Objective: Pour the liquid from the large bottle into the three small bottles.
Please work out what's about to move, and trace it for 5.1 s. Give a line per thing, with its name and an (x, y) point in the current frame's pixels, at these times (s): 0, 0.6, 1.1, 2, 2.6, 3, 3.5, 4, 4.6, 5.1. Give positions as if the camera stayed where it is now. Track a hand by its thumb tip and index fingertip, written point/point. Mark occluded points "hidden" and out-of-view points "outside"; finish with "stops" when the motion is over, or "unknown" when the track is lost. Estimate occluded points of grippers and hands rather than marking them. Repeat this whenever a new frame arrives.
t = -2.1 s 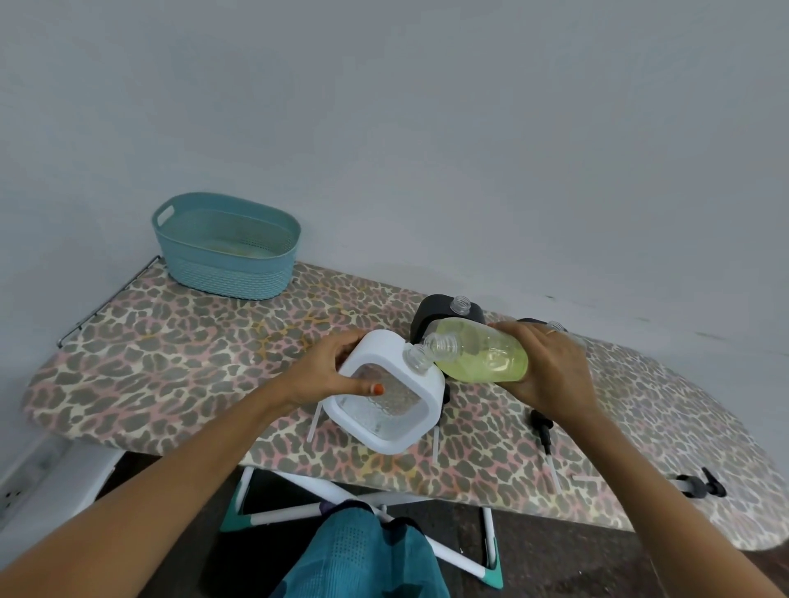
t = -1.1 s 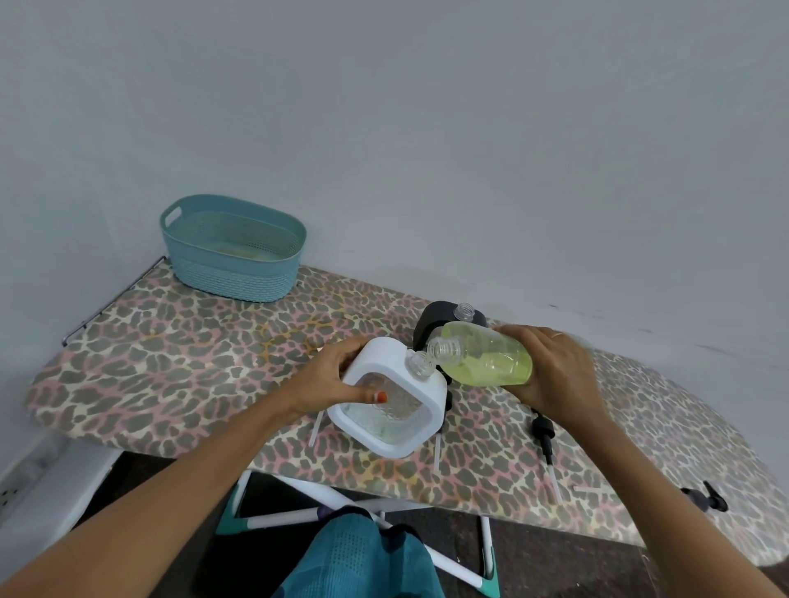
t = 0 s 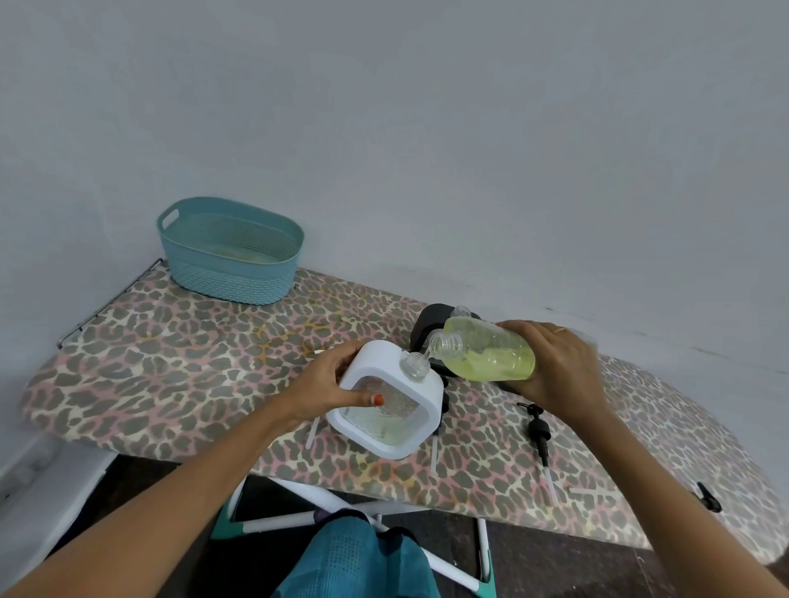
large clear plastic bottle: (503, 351) (507, 347) (509, 345) (513, 342) (516, 341) stops
right hand: (487, 371)/(502, 325) (491, 369)/(505, 323) (495, 368)/(507, 321) (506, 366)/(511, 318) (507, 360)/(515, 315) (507, 355)/(516, 315) (508, 357)/(516, 314) (510, 357)/(517, 315) stops

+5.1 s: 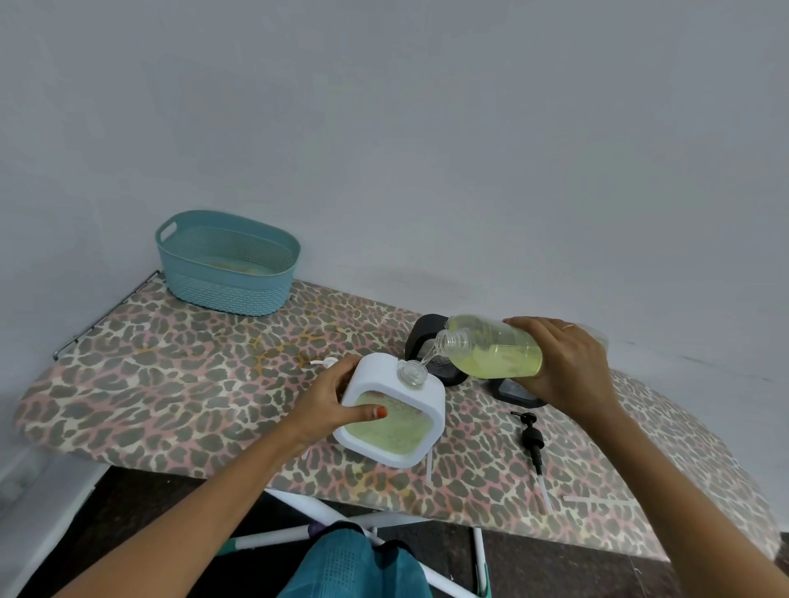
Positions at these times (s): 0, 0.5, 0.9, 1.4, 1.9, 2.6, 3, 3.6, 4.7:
large clear plastic bottle: (512, 346) (512, 347) (513, 346) (514, 346) (517, 347) (516, 349) (508, 359) (496, 363) (528, 424)
white square dispenser bottle: (390, 411) (396, 409) (396, 410) (398, 412) (397, 411) (399, 413) (399, 416) (399, 412) (360, 311)
left hand: (387, 411)/(379, 366) (394, 409)/(386, 362) (395, 410)/(387, 363) (395, 412)/(388, 362) (394, 412)/(387, 361) (397, 412)/(389, 363) (397, 414)/(387, 365) (398, 414)/(389, 364) (346, 313)/(343, 283)
right hand: (509, 366)/(511, 324) (507, 367)/(512, 324) (506, 365)/(511, 322) (508, 364)/(514, 322) (511, 366)/(516, 324) (512, 369)/(516, 325) (498, 380)/(509, 334) (480, 384)/(503, 338) (510, 416)/(548, 406)

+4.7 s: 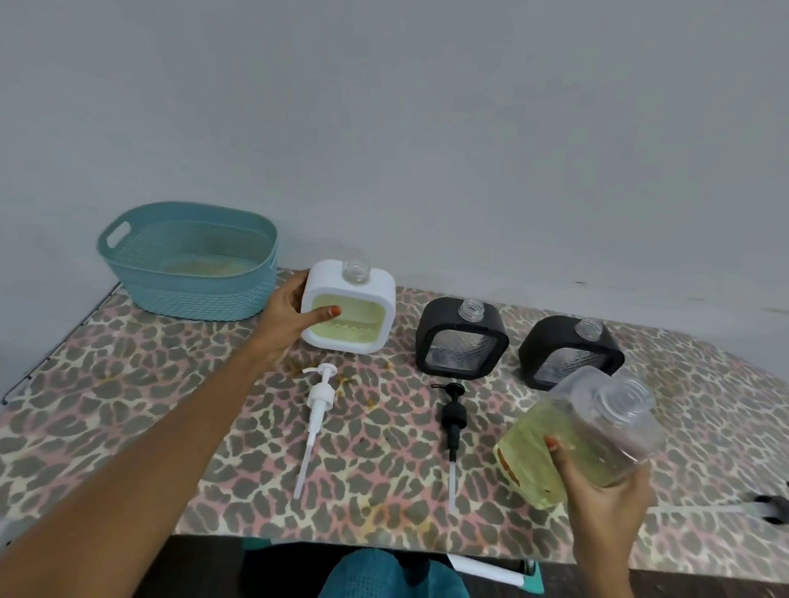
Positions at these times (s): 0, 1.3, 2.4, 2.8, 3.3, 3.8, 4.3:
large clear plastic bottle: (577, 440) (574, 443) (572, 438) (573, 442) (565, 405) (555, 413) (559, 401)
white square dispenser bottle: (349, 307) (339, 327) stops
black square dispenser bottle: (461, 338) (461, 338) (467, 340) (421, 368) (405, 478) (416, 487) (422, 487)
left hand: (335, 310)/(326, 274) (369, 291)/(364, 270) (463, 347)/(434, 303) (417, 372)/(394, 313) (409, 476)/(403, 388) (428, 483)/(423, 397) (433, 486)/(427, 397)
right hand: (551, 433)/(602, 411) (544, 437)/(594, 439) (532, 438)/(590, 423) (537, 439)/(591, 421) (538, 442)/(582, 379) (541, 438)/(562, 376) (547, 422)/(561, 373)

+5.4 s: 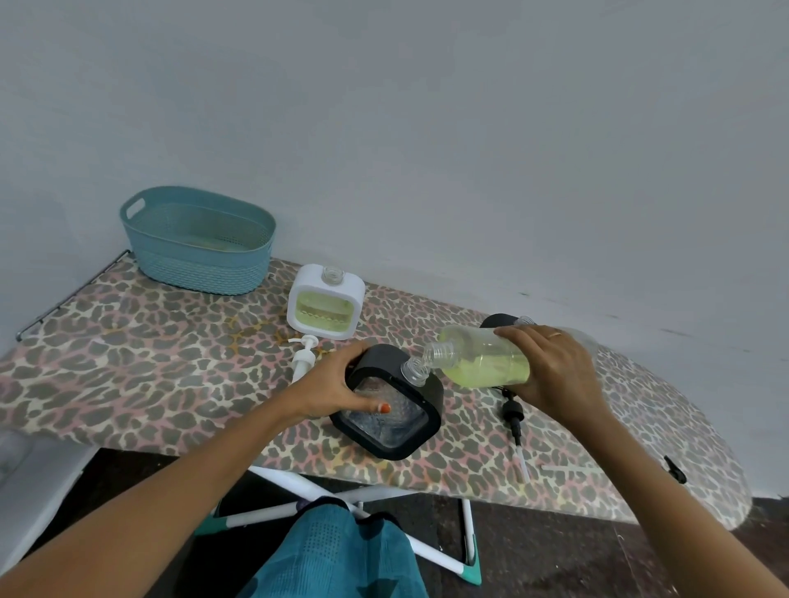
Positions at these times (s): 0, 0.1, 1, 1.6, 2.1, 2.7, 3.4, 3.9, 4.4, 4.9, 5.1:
large clear plastic bottle: (499, 358) (501, 357) (509, 351) (516, 347) (517, 344) (519, 342) (525, 339) stops
right hand: (489, 370)/(499, 331) (491, 370)/(500, 331) (499, 370)/(506, 324) (502, 368)/(513, 322) (498, 369)/(512, 319) (498, 372)/(514, 318) (505, 354)/(518, 316) (510, 350)/(517, 316) (511, 354)/(521, 313) (508, 350)/(519, 315) (515, 354)/(523, 313)

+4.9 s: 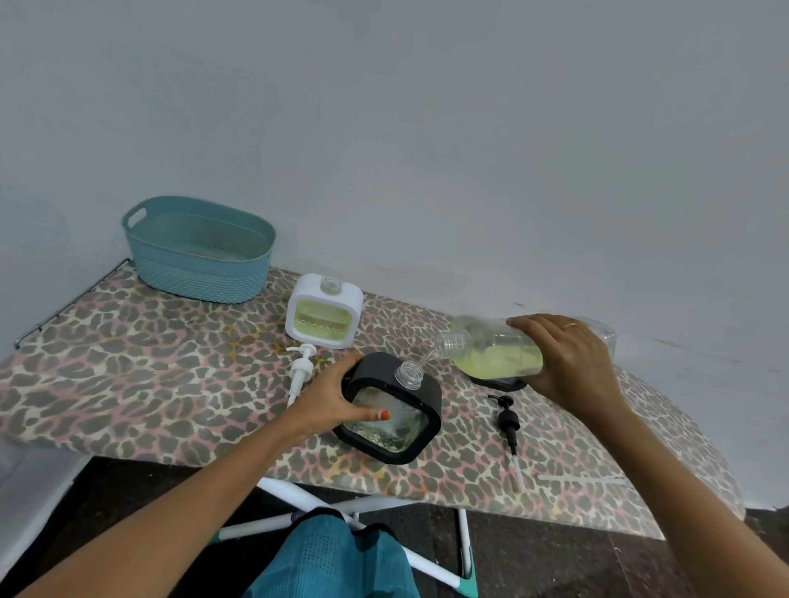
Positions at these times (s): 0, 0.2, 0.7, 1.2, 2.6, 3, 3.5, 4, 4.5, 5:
large clear plastic bottle: (521, 348) (523, 348) (526, 348) (525, 349) (499, 368) (491, 363) (498, 404) (504, 416) stops
black square dispenser bottle: (388, 408) (389, 408) (391, 408) (393, 410) (396, 414) (403, 403) (416, 358) (432, 323) (425, 336) (425, 337)
left hand: (393, 413)/(386, 363) (394, 413)/(387, 363) (398, 412)/(389, 363) (400, 413)/(391, 367) (401, 420)/(395, 369) (411, 409)/(397, 362) (416, 359)/(401, 324) (430, 327)/(413, 296) (424, 341)/(409, 311) (423, 332)/(402, 291)
right hand: (503, 360)/(514, 325) (510, 364)/(518, 323) (518, 365)/(520, 324) (518, 371)/(518, 326) (493, 391)/(501, 343) (475, 385)/(507, 343) (479, 396)/(515, 394) (479, 413)/(516, 414) (478, 414)/(516, 421) (485, 406)/(521, 419)

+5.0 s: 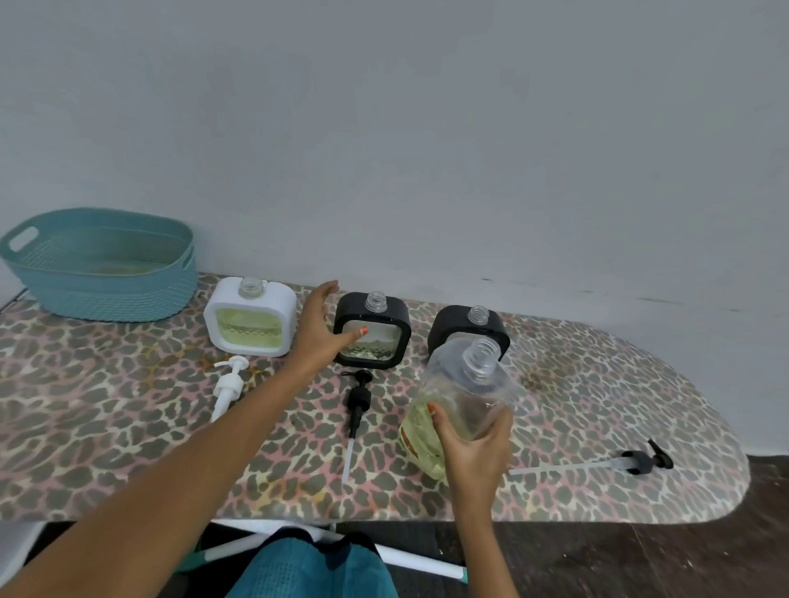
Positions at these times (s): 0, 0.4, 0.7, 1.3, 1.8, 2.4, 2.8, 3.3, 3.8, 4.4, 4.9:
large clear plastic bottle: (459, 411) (453, 410) (459, 411) (458, 409) (456, 413) (460, 395) (448, 368) (438, 381) (448, 377) (461, 372) (466, 369)
black square dispenser bottle: (469, 332) (469, 332) (477, 333) (484, 316) (392, 299) (319, 408) (306, 432) (304, 446) (316, 447) stops
left hand: (365, 327)/(338, 283) (450, 314)/(442, 283) (482, 340)/(457, 293) (484, 328)/(460, 297) (395, 309)/(364, 269) (324, 415)/(303, 363) (312, 439)/(314, 374) (307, 448)/(318, 382) (318, 447)/(320, 389) (322, 451)/(324, 392) (325, 450)/(327, 389)
right hand: (433, 405)/(474, 415) (425, 404)/(469, 407) (425, 408)/(471, 400) (430, 410)/(469, 405) (427, 410)/(469, 406) (427, 406)/(470, 376) (436, 408)/(465, 346) (436, 408)/(443, 350) (450, 400)/(440, 349) (454, 392)/(446, 345) (450, 384)/(452, 339)

